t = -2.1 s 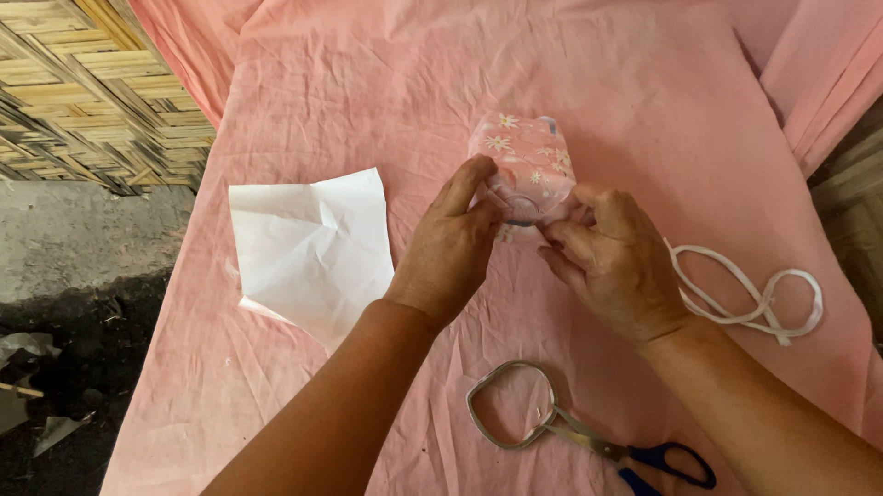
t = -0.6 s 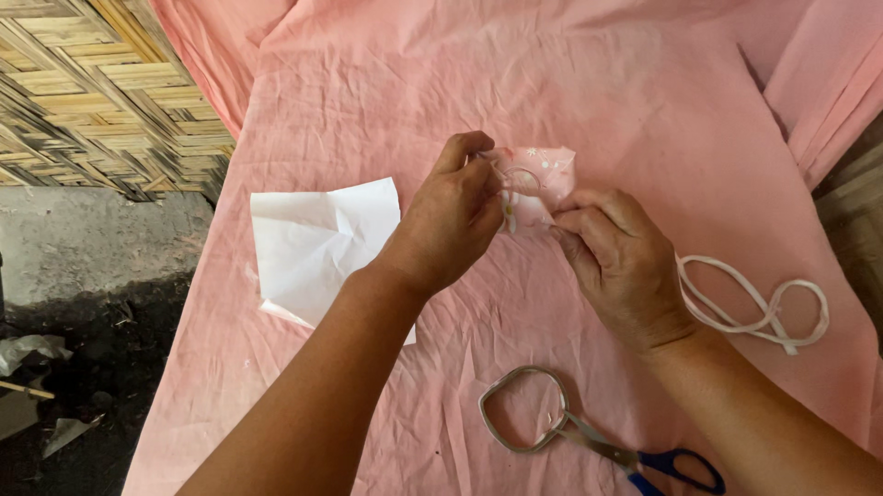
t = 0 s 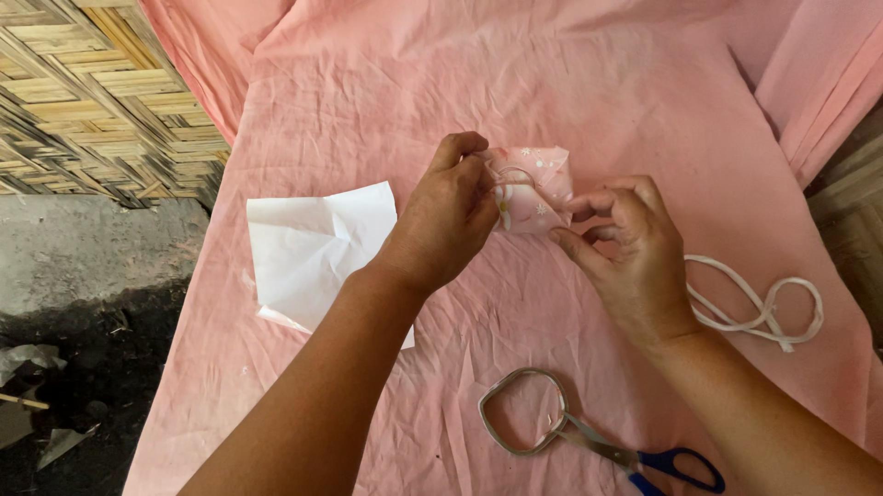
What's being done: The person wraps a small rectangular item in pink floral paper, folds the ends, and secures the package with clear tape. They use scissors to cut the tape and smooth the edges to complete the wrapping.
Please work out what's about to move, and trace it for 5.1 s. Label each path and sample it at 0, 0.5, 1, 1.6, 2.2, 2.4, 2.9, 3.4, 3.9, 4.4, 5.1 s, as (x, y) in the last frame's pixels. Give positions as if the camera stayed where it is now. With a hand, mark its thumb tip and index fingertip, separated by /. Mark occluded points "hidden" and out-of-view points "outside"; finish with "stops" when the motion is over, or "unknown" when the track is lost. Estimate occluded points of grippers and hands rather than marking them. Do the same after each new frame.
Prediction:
box wrapped in pink floral paper: (528, 189) (529, 187) (525, 187) (527, 192) (530, 202) (533, 207) (520, 198) (515, 206) (518, 212) (518, 212) (528, 216)
left hand: (498, 192)/(492, 178) (498, 189)/(490, 177) (494, 195)/(489, 178) (499, 194)/(493, 182) (503, 202)/(493, 196) (504, 211)/(499, 200) (493, 235)/(489, 218) (494, 268)/(493, 240) (485, 282)/(470, 244) (487, 289)/(474, 287) (493, 300)/(459, 264)
right hand: (557, 232)/(573, 204) (557, 227)/(571, 220) (537, 204)/(551, 189) (534, 202)/(547, 194) (528, 209)/(564, 133) (528, 223)/(550, 168) (526, 241)/(549, 190) (528, 288)/(537, 235) (523, 298)/(535, 252) (518, 298)/(529, 259) (527, 306)/(536, 263)

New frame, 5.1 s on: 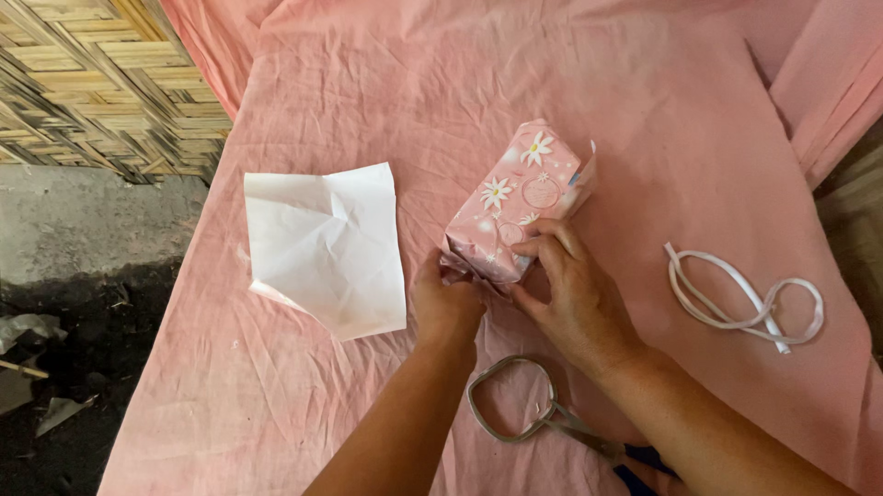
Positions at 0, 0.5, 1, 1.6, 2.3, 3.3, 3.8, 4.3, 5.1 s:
box wrapped in pink floral paper: (519, 205) (515, 200) (512, 188) (521, 205) (523, 204) (505, 188) (511, 193) (506, 210) (498, 224)
left hand: (480, 287)/(450, 251) (485, 271)/(486, 251) (500, 243)/(473, 251) (475, 240)/(429, 215) (472, 246)/(428, 220) (484, 286)/(466, 269) (455, 177)/(458, 171) (455, 200)/(460, 167) (445, 225)/(461, 195)
right hand: (511, 291)/(523, 249) (508, 283)/(517, 247) (521, 265)/(512, 228) (577, 226)/(606, 201) (560, 210)/(559, 220) (491, 248)/(554, 191) (494, 270)/(549, 185) (579, 223)/(568, 171) (554, 237)/(545, 181)

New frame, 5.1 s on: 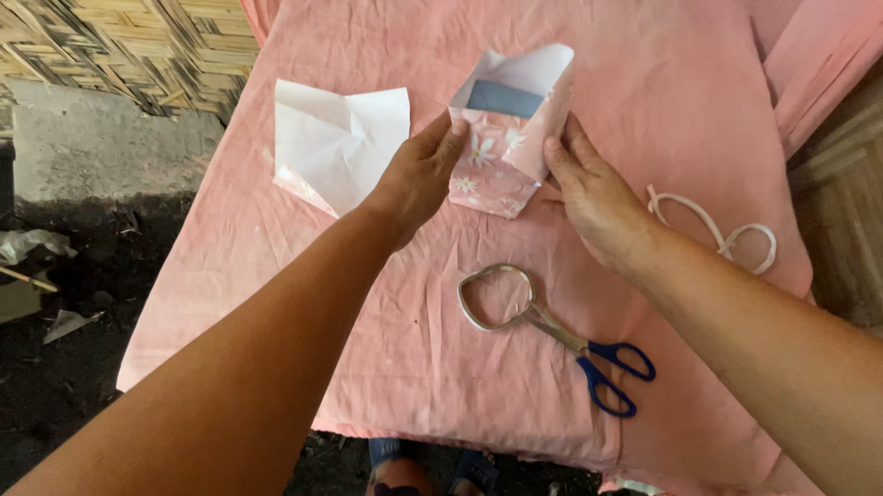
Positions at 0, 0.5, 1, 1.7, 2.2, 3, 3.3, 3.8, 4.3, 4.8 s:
left hand: (464, 123)/(477, 111) (467, 136)/(475, 104) (482, 132)/(471, 112) (503, 141)/(475, 99) (503, 148)/(473, 105) (507, 148)/(474, 102) (507, 150)/(476, 103) (510, 147)/(476, 100) (510, 150)/(476, 105) (509, 155)/(475, 104)
right hand: (551, 141)/(547, 104) (558, 126)/(555, 100) (560, 126)/(547, 102) (558, 143)/(532, 126) (554, 154)/(530, 149) (581, 150)/(548, 143) (533, 172)/(560, 183) (525, 153)/(546, 160) (541, 126)/(543, 103) (528, 128)/(527, 111)

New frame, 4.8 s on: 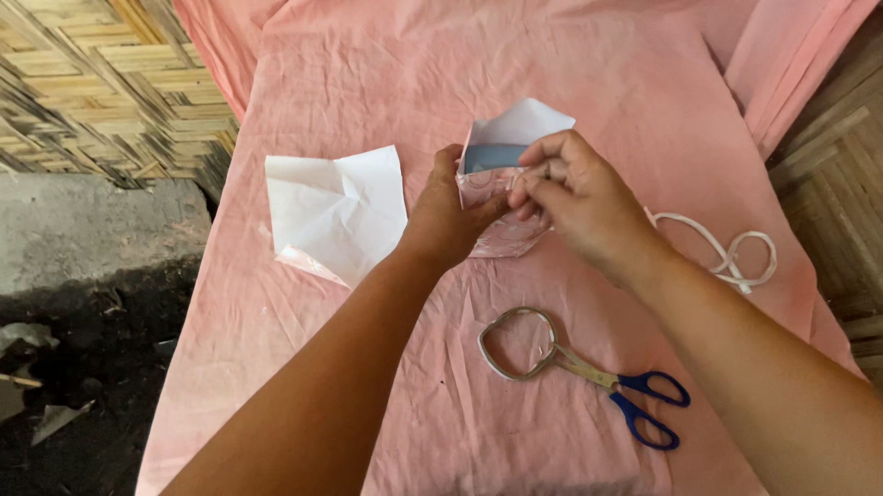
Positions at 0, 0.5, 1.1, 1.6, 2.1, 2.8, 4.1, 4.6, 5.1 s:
left hand: (508, 202)/(463, 151) (536, 239)/(471, 148) (524, 209)/(472, 145) (507, 191)/(469, 143) (512, 226)/(470, 135) (520, 212)/(466, 141) (511, 194)/(469, 147) (518, 203)/(471, 146) (520, 224)/(469, 147)
right hand: (529, 179)/(525, 161) (555, 158)/(542, 148) (549, 150)/(528, 132) (527, 212)/(520, 189) (528, 182)/(528, 177) (532, 184)/(533, 174) (547, 172)/(532, 150) (523, 206)/(562, 193) (545, 155)/(569, 172)

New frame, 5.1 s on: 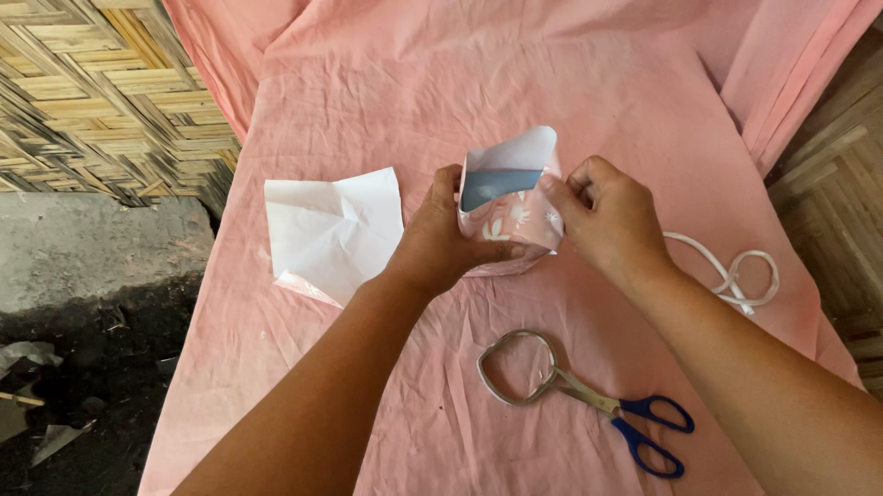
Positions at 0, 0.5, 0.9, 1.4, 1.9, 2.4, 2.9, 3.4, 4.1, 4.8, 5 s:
box wrapped in pink floral paper: (509, 201) (503, 198) (499, 198) (492, 196) (495, 200) (504, 202) (508, 203) (521, 204) stops
left hand: (521, 254)/(471, 175) (520, 246)/(469, 172) (519, 246)/(463, 168) (510, 240)/(457, 165) (512, 246)/(462, 172) (520, 250)/(472, 174) (529, 249)/(469, 173) (517, 256)/(523, 193) (510, 227)/(515, 195) (521, 227)/(538, 201) (519, 230)/(522, 196)
right hand: (546, 184)/(571, 201) (548, 247)/(552, 225) (545, 240)/(552, 231) (548, 242)/(554, 231) (561, 250)/(546, 233) (550, 247)/(563, 245) (549, 248)/(568, 249) (558, 250)/(574, 248) (564, 255)/(558, 237) (547, 258)/(558, 249) (552, 266)/(562, 252)

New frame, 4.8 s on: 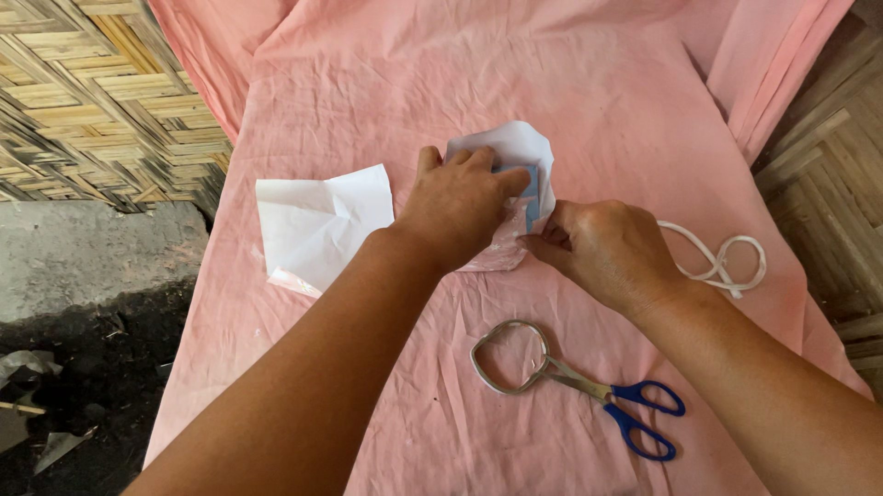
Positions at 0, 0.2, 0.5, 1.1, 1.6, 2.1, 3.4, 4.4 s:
thin roll of clear tape: (510, 357) (510, 357) (510, 357) (513, 373) (500, 365) (491, 360) (495, 354) (505, 369)
left hand: (505, 214)/(520, 188) (502, 217)/(505, 184) (513, 234)/(508, 184) (541, 337)/(525, 327) (487, 390)/(482, 382) (493, 427)/(475, 399) (485, 398)/(480, 389) (457, 344)/(473, 313)
right hand: (531, 243)/(542, 234) (535, 251)/(545, 237) (544, 286)/(563, 257) (543, 348)/(549, 332) (545, 401)/(513, 373) (519, 397)/(511, 381) (523, 398)/(515, 382) (539, 406)/(539, 399)

